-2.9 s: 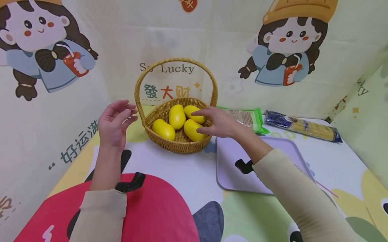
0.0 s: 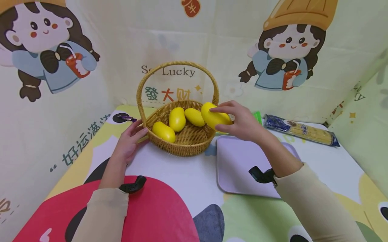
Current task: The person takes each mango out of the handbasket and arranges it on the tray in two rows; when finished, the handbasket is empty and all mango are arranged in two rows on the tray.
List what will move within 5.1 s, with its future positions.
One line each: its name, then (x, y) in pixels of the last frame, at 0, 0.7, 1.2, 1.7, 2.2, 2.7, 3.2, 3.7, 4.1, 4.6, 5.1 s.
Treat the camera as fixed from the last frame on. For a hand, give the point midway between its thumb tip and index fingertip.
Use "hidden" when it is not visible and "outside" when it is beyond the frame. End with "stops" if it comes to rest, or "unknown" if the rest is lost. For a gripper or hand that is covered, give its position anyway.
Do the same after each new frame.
yellow mango: (215, 116) (232, 135) (230, 144) (231, 146) (230, 146) (226, 141) stops
right hand: (214, 119) (230, 137) (229, 146) (226, 147) (225, 146) (224, 139) (214, 123) (191, 116) (185, 110) (178, 111) (171, 117)

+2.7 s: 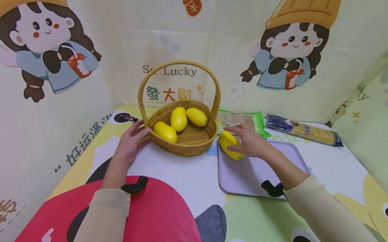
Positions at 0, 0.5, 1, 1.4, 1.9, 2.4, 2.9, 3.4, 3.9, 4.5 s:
right hand: (226, 139) (216, 123) (192, 116) (186, 110) (180, 111) (173, 117) (172, 120) (174, 124) (175, 124) (176, 127)

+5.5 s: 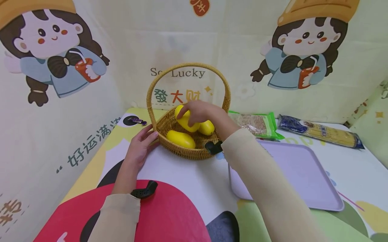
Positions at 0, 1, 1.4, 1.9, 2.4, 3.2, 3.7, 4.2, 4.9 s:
yellow mango: (187, 118) (212, 121) (233, 135) (260, 142) (282, 147) (290, 154) stops
right hand: (184, 122) (211, 129) (232, 144) (258, 150) (280, 154) (288, 158) (287, 157) (285, 152) (263, 134)

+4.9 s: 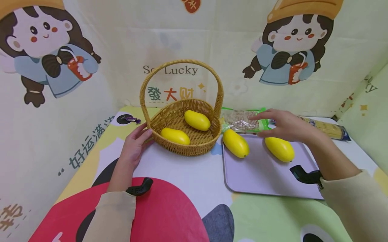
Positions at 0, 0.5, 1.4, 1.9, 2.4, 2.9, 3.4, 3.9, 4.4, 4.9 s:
right hand: (254, 129) (224, 120) (191, 115) (188, 114) (187, 118) (191, 119) (192, 118) (191, 120) (190, 119) (189, 114)

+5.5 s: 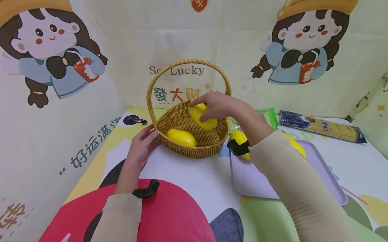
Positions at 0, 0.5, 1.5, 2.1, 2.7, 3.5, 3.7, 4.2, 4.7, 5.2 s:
yellow mango: (202, 116) (214, 121) (247, 153) (253, 173) (252, 176) stops
right hand: (195, 114) (208, 118) (239, 154) (243, 172) (243, 177) (245, 174) (246, 172) (240, 147) (222, 134) (202, 125)

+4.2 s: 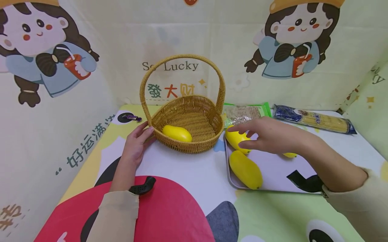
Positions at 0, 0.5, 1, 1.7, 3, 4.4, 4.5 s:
yellow mango: (177, 134) (177, 134) (177, 134) (177, 134) (181, 134) (187, 125) (188, 123)
right hand: (233, 142) (215, 129) (196, 120) (177, 122) (172, 138) (181, 126) (182, 125)

